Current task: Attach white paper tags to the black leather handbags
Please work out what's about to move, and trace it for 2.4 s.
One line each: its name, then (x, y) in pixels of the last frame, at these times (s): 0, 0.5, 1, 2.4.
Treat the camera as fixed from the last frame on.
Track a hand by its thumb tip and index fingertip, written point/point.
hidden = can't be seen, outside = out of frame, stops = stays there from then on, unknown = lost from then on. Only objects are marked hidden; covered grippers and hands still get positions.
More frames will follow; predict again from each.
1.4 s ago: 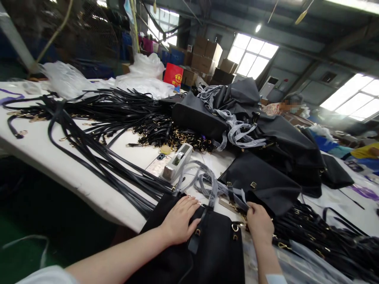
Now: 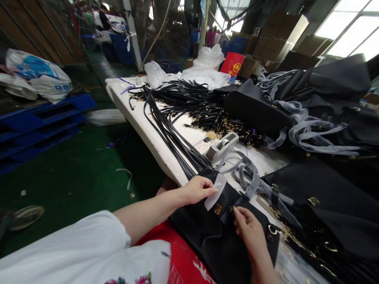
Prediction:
white paper tag: (216, 192) (213, 202) (217, 210) (221, 208)
left hand: (221, 191)/(211, 196) (216, 203)/(211, 204) (224, 212)/(217, 211) (231, 207)/(226, 211)
right hand: (234, 209)/(234, 210) (236, 207)/(240, 215) (224, 220)/(225, 222) (229, 224)/(230, 210)

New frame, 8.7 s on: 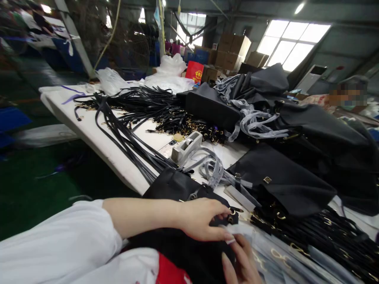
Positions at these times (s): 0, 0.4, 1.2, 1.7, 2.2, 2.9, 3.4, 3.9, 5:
black leather handbag: (184, 225) (182, 226) (183, 242) (175, 237) (174, 239) (175, 233) (174, 234) (173, 234) (175, 238)
white paper tag: (229, 237) (182, 213) (172, 213) (171, 210) (177, 209) (175, 211) (176, 217) (176, 214) (185, 207)
left hand: (232, 234)/(232, 219) (184, 208)/(192, 212) (169, 218)/(166, 216) (170, 214)/(173, 212) (174, 213)/(175, 214) (178, 217)/(181, 214) (177, 226)/(183, 223) (180, 220)/(186, 219) (193, 198)/(193, 200)

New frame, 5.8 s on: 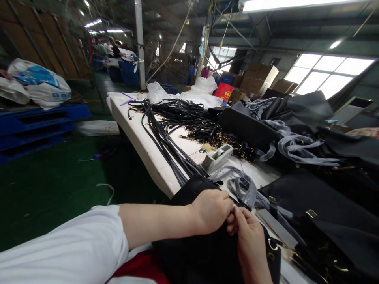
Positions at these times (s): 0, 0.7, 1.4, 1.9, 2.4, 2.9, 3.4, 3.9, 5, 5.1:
black leather handbag: (213, 241) (204, 220) hidden hidden hidden (211, 246) (214, 245) (214, 249) (211, 243) (211, 244)
white paper tag: (233, 207) (220, 213) hidden hidden hidden (226, 209) (223, 211) (224, 216) (225, 208) (224, 209)
piece of clear tape: hidden hidden hidden hidden (208, 180) (232, 214) hidden hidden hidden hidden

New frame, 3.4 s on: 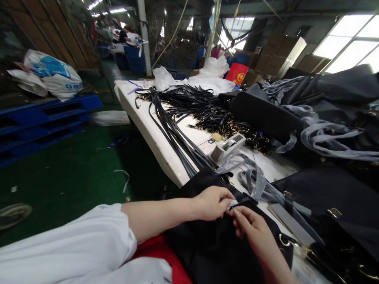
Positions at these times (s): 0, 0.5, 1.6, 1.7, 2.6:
left hand: (231, 201)/(236, 203) (235, 205)/(241, 207) (231, 210)/(241, 209) (229, 214)/(241, 216) (233, 207)/(230, 206)
right hand: (232, 209)/(230, 216) (231, 203)/(232, 217) (247, 201)/(237, 203) (247, 201)/(237, 203) (232, 207)/(234, 198)

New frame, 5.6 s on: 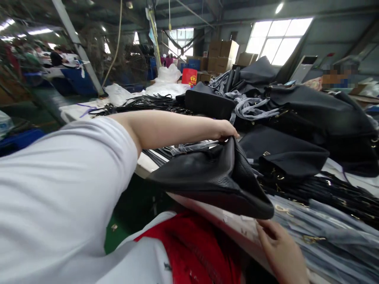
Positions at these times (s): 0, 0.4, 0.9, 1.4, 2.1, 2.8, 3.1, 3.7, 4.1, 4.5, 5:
black leather handbag: (213, 180) (212, 167) (189, 164) (203, 204) (202, 194) (193, 213) (200, 216) (197, 206) (194, 202) (193, 208) (199, 211)
white paper tag: hidden hidden hidden hidden hidden (190, 165) (178, 170) (182, 179) (185, 189) (191, 201) (189, 206)
left hand: (243, 140)/(239, 138) (231, 140)/(224, 137) (218, 133)/(212, 133) (227, 158)/(219, 158) (202, 232)/(226, 224) (188, 156)/(193, 165) (179, 163)/(182, 170) (186, 171)/(192, 171) (192, 180)/(196, 184) (197, 195)/(197, 198) (196, 209)/(193, 209)
right hand: (259, 226)/(257, 222) (232, 221)/(227, 206) (236, 206)/(234, 204) (274, 197)/(278, 197) (248, 171)/(250, 175) (206, 174)/(207, 183) (214, 185)/(216, 188) (205, 180)/(204, 179) (220, 180)/(226, 178) (230, 181)/(236, 176) (238, 181)/(244, 176)

